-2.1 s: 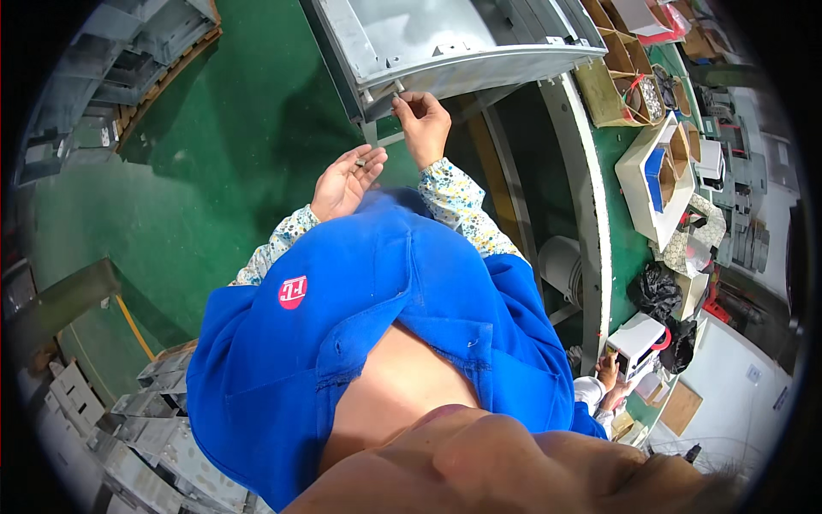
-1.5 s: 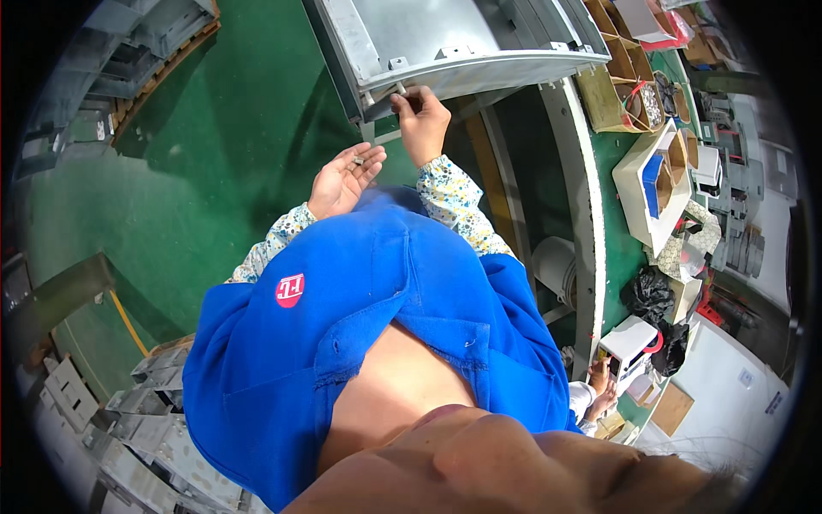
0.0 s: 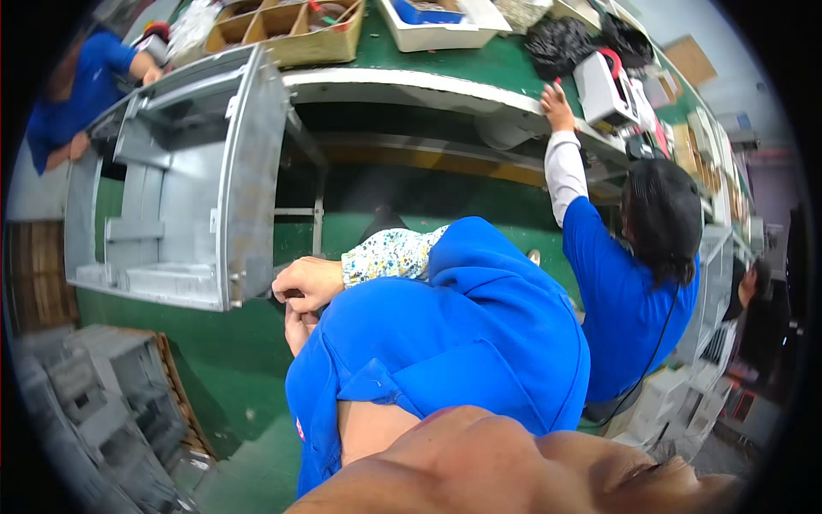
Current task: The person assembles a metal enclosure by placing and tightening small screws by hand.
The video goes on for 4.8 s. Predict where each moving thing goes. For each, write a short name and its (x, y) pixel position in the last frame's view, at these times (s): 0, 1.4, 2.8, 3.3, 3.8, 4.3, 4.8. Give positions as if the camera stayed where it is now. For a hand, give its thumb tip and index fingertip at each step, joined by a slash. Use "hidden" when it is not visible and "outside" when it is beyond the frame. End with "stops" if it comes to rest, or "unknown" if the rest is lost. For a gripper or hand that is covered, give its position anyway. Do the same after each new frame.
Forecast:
few small screws: hidden hidden (285, 329) (285, 326) (291, 313) (351, 248) hidden
left hand: (287, 303)/(296, 290) (380, 231)/(394, 237) (275, 325)/(283, 319) (277, 322)/(285, 314) (274, 309)/(291, 297) (331, 238)/(358, 227) (381, 186)/(404, 188)
right hand: (295, 302)/(290, 301) (398, 240)/(398, 234) (256, 285)/(254, 281) (253, 284)/(255, 281) (299, 282)/(300, 280) (361, 251)/(361, 245) (410, 208)/(405, 201)

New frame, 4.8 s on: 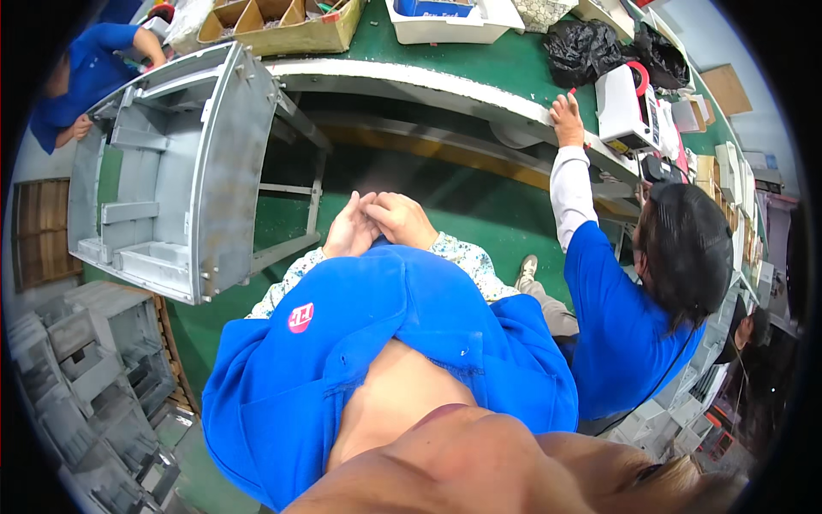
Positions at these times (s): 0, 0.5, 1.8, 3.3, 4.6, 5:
left hand: (354, 192)/(381, 193) (344, 130)/(370, 134) (344, 107)/(359, 102) (376, 99)/(390, 83) (373, 237)/(379, 231) (371, 295)/(378, 294)
right hand: (377, 220)/(372, 213) (392, 129)/(389, 122) outside (392, 82)/(393, 75) (355, 247)/(358, 245) (367, 311)/(371, 308)

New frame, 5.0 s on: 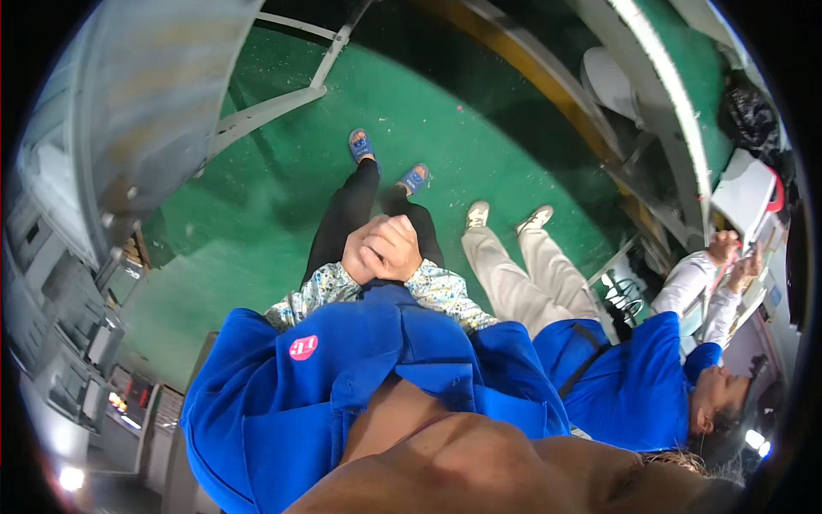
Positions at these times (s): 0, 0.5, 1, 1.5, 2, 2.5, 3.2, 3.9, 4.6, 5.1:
handful of small screws: hidden hidden hidden hidden hidden hidden (345, 238) (197, 231) (187, 214) (186, 219)
small white screw: hidden (389, 119) (387, 136) (461, 218) (645, 324) (684, 316) (435, 186) (229, 111) (222, 123) hidden
left hand: (376, 218)/(388, 222) (360, 162)/(364, 170) (355, 168)/(357, 175) (326, 216)/(326, 224) (346, 152)/(348, 159) (516, 180)/(517, 191) (360, 218)/(371, 223) (188, 220)/(194, 216) (176, 194)/(179, 204) (172, 200)/(173, 195)
right hand: (366, 246)/(373, 244) (388, 136)/(395, 140) (391, 137)/(392, 139) (468, 214)/(470, 207) (640, 326)/(648, 311) (677, 322)/(687, 310) (449, 201)/(449, 181) (231, 115)/(236, 106) (219, 119)/(228, 127) (233, 134)/(247, 132)

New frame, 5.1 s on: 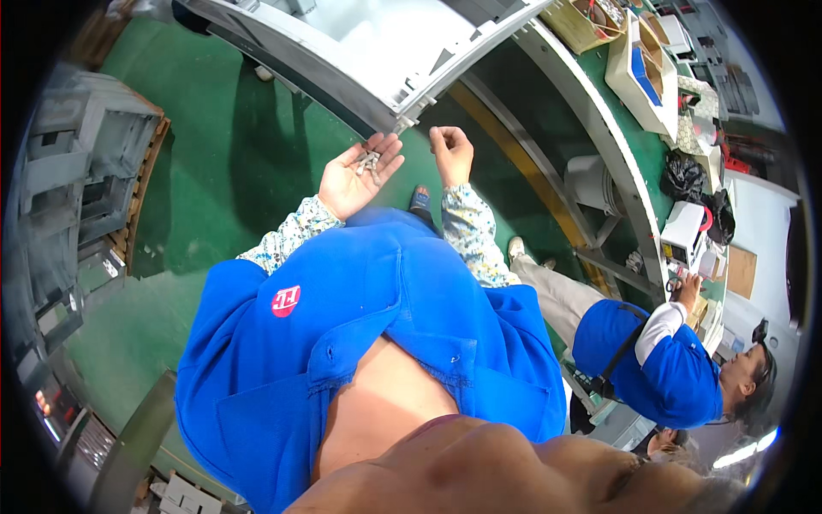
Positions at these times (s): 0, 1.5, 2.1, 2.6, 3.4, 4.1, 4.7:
handful of small screws: (369, 162) (352, 181) (365, 204) (361, 197) (360, 188) (362, 200) (364, 203)
left hand: (359, 143)/(380, 136) (342, 163)/(365, 155) (361, 171)/(384, 180) (361, 183)/(376, 182) (352, 170)/(376, 164) (356, 177)/(375, 177) (361, 176)/(385, 176)
right hand: (431, 129)/(431, 134) (396, 131)/(392, 140) (378, 197)/(377, 191) (409, 125)/(411, 126) (412, 143)/(412, 140) (380, 199)/(374, 193) (375, 207)/(374, 194)

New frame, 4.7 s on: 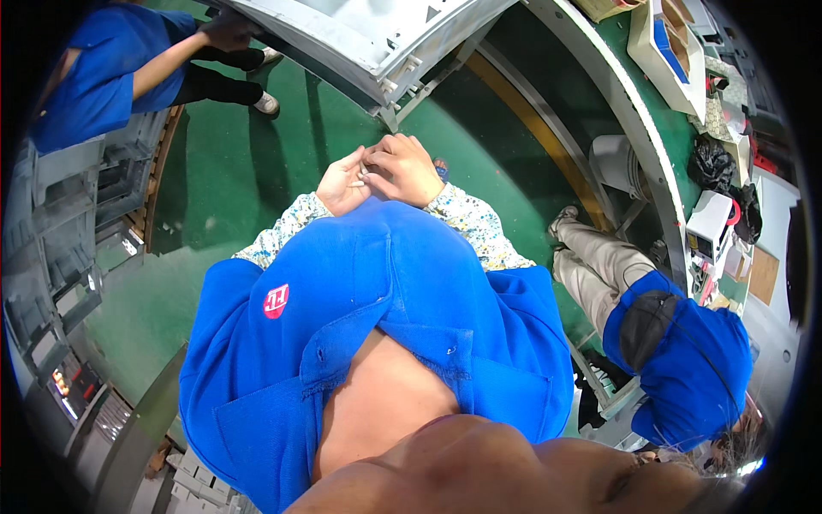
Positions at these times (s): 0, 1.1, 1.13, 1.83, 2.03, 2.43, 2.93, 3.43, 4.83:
handful of small screws: (362, 173) (363, 166) (362, 166) (376, 159) (410, 156) (510, 146) (568, 98) (579, 41) hidden
left hand: (360, 146)/(384, 146) (358, 146)/(378, 142) (357, 146)/(377, 141) (364, 139)/(391, 135) (403, 131)/(433, 133) (504, 122)/(530, 128) (560, 79)/(582, 90) (576, 33)/(585, 35) (604, 23)/(603, 27)
right hand: (373, 178)/(371, 164) (397, 113)/(400, 110) (397, 113)/(400, 109) (412, 132)/(415, 131) (415, 167)/(422, 153) (516, 160)/(520, 154) (564, 112)/(572, 106) (662, 65)/(660, 65) (669, 39)/(670, 33)

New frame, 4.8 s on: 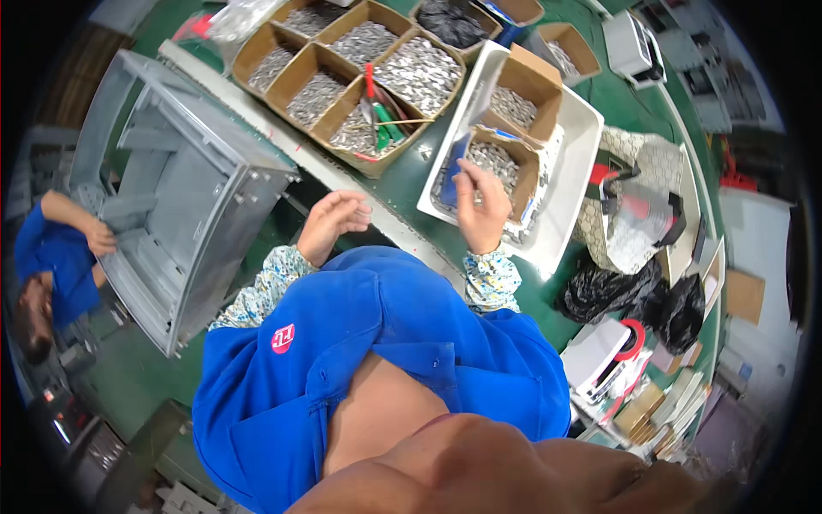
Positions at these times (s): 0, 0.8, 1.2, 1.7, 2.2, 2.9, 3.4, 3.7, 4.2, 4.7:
left hand: (352, 201)/(363, 199) (301, 251)/(309, 243) (261, 283)/(268, 274) (239, 306)/(246, 298) (246, 274)/(254, 266) (255, 256)/(262, 251) (250, 246)/(257, 237) (249, 243)/(254, 235) (205, 271)/(219, 253) (154, 276)/(152, 273)
right hand: (465, 176)/(467, 162) (301, 248)/(291, 248) (267, 283)/(259, 283) (263, 249)/(260, 246) (333, 75)/(332, 70) (323, 25)/(311, 19) (225, 68)/(227, 77) (179, 83)/(183, 87) (163, 37)/(168, 34) (152, 293)/(150, 288)

